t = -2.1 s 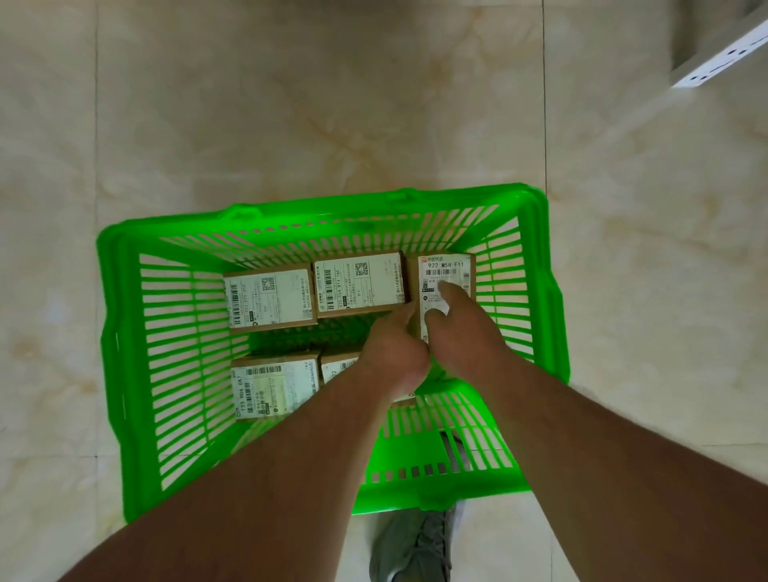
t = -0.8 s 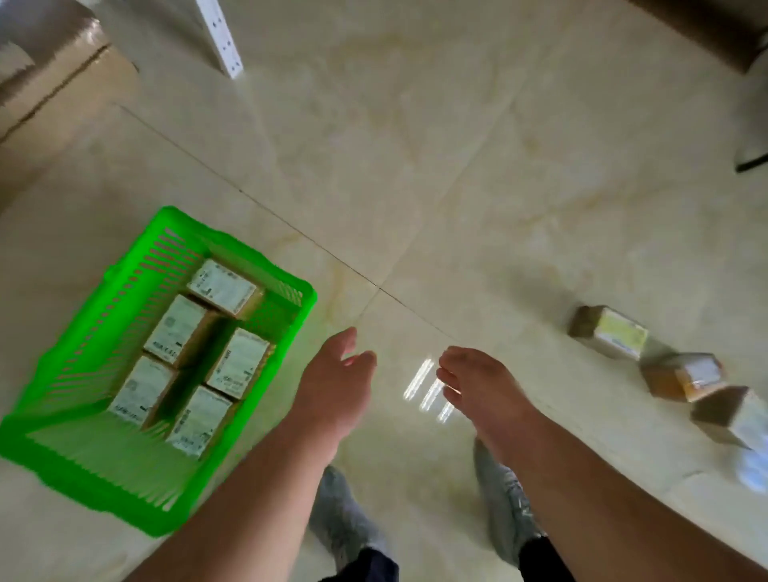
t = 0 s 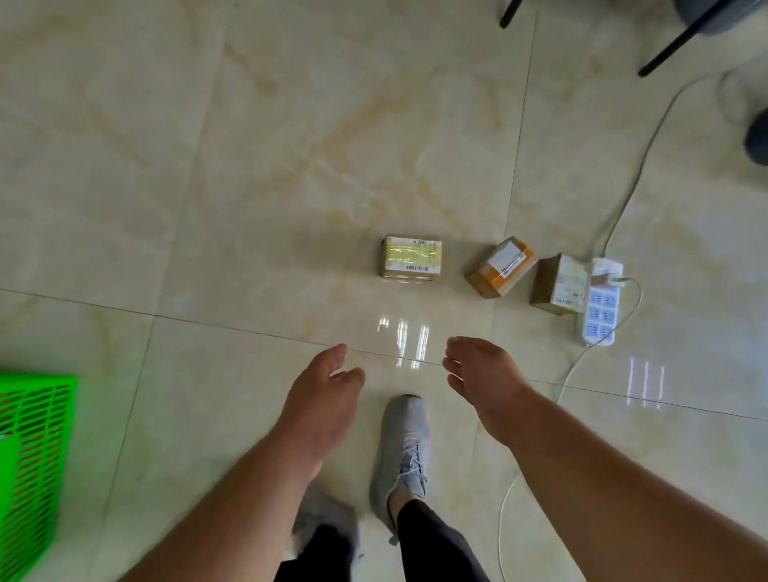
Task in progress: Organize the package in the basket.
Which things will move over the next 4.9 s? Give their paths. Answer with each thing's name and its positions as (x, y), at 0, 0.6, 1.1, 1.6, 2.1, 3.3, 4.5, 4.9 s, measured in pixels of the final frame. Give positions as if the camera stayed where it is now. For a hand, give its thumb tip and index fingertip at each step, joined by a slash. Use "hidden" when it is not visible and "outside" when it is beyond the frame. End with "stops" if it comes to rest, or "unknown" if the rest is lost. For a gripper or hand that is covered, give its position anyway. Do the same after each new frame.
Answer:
small cardboard box with yellow label: (412, 258) (412, 258) (419, 260) (393, 262) (274, 301) outside outside outside
left hand: (356, 366)/(345, 339) (375, 277)/(364, 248) (412, 237)/(411, 214) (379, 257)/(380, 258) (244, 328)/(243, 301) outside outside outside
right hand: (448, 344)/(443, 346) (449, 304)/(435, 308) (414, 279)/(414, 276) (405, 270)/(392, 264) (281, 300)/(258, 304) outside outside outside

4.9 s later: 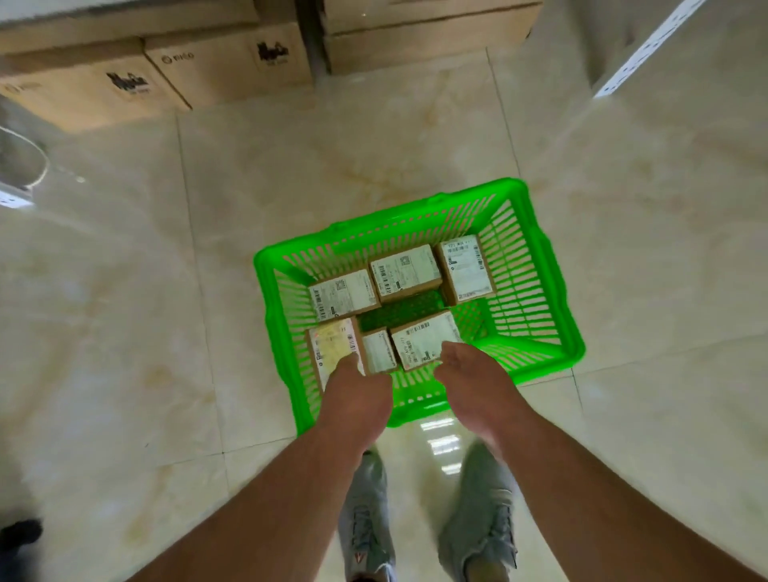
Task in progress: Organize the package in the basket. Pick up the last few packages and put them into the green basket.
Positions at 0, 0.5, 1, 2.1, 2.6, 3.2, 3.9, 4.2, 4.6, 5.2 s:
orange-taped box with white label: outside outside outside outside outside outside outside outside outside (529, 462)
left hand: (381, 367)/(370, 351) (533, 446)/(504, 402) outside outside outside outside outside outside outside (586, 579)/(555, 500)
right hand: (436, 368)/(439, 342) (563, 478)/(554, 454) outside outside outside outside outside outside outside (616, 546)/(572, 500)

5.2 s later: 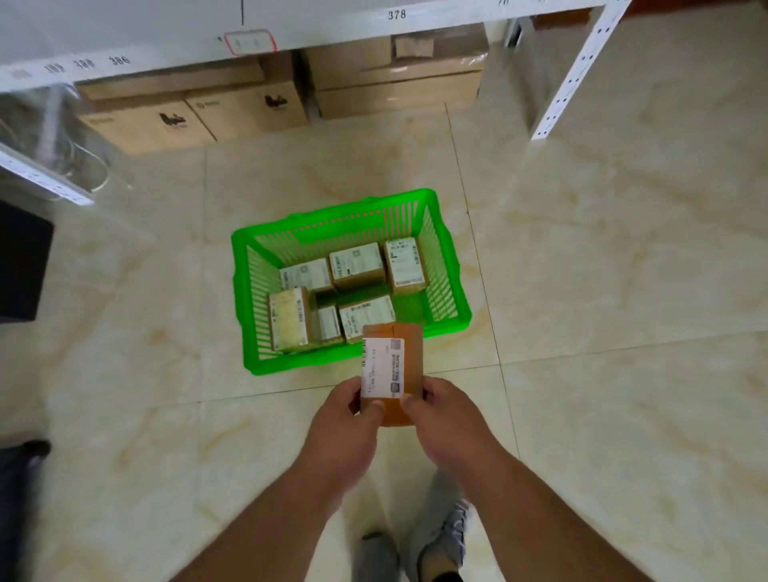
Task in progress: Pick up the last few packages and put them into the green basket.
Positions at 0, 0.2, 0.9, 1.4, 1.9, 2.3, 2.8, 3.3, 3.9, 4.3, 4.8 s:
orange-taped box with white label: (391, 372) (384, 339) (352, 295) (348, 306) stops
left hand: (380, 409)/(382, 375) (371, 368)/(378, 339) (343, 305)/(348, 293) (340, 311)/(340, 309) (399, 317)/(391, 307) (515, 394)/(502, 362) outside outside outside outside outside
right hand: (402, 391)/(396, 378) (399, 353)/(392, 343) (360, 303)/(357, 303) (354, 309)/(361, 312) (419, 335)/(427, 339) (530, 448)/(524, 469) outside outside outside outside outside

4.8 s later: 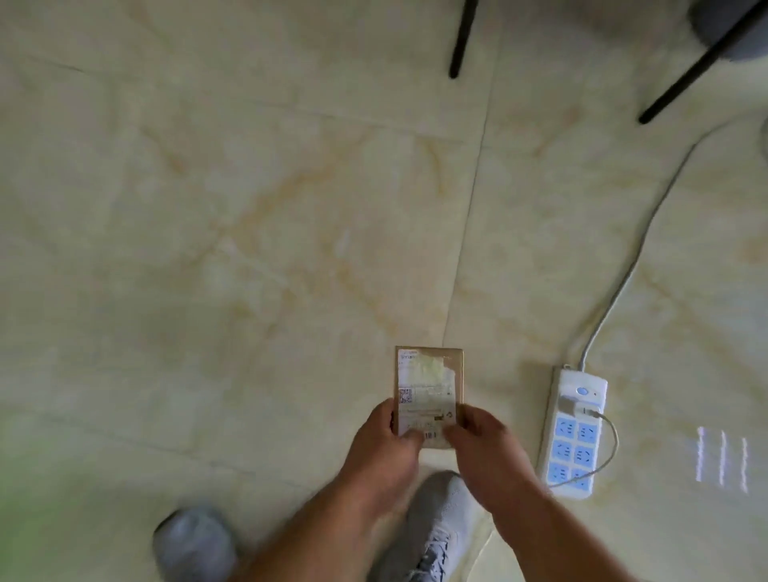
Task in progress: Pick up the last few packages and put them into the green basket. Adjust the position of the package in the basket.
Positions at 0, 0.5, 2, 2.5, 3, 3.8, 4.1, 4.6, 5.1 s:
brown box with torn pale label: (428, 395) (144, 447) outside outside stops
left hand: (420, 433)/(429, 405) (88, 523)/(107, 473) outside outside outside outside outside outside outside
right hand: (450, 431)/(431, 415) (139, 485)/(119, 477) outside outside outside outside outside outside outside

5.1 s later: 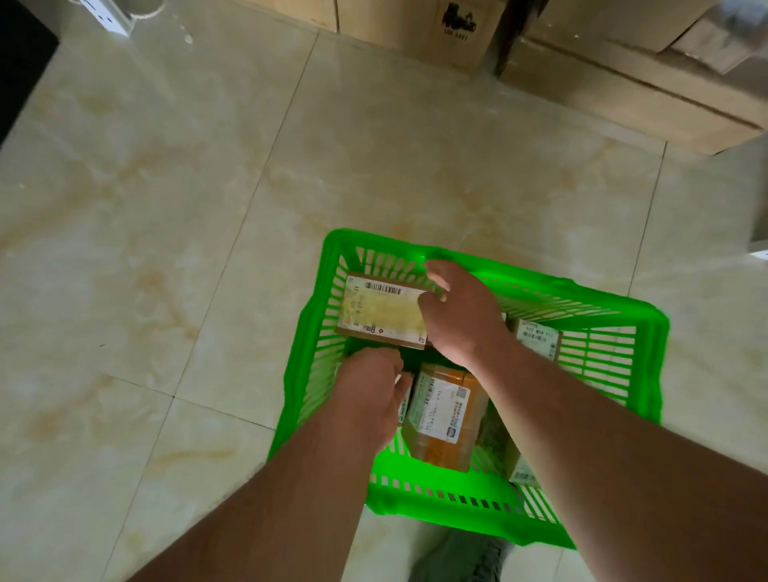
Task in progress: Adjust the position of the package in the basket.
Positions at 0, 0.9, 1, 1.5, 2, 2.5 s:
orange-taped box with white label: (444, 415) (479, 390) (485, 371) (465, 323) (476, 327) (476, 327)
brown box with torn pale label: (510, 454) (510, 454) (510, 454) (510, 454) (510, 454) (545, 442)
left hand: (402, 367)/(403, 355) (483, 422)/(491, 398) (497, 409)/(505, 389) (506, 363)/(502, 337) (500, 415)/(502, 399) (529, 461)/(517, 429)
right hand: (428, 292)/(428, 258) (511, 393)/(500, 378) (522, 380)/(512, 360) (495, 320)/(489, 313) (596, 413)/(591, 392) (559, 477)/(550, 470)

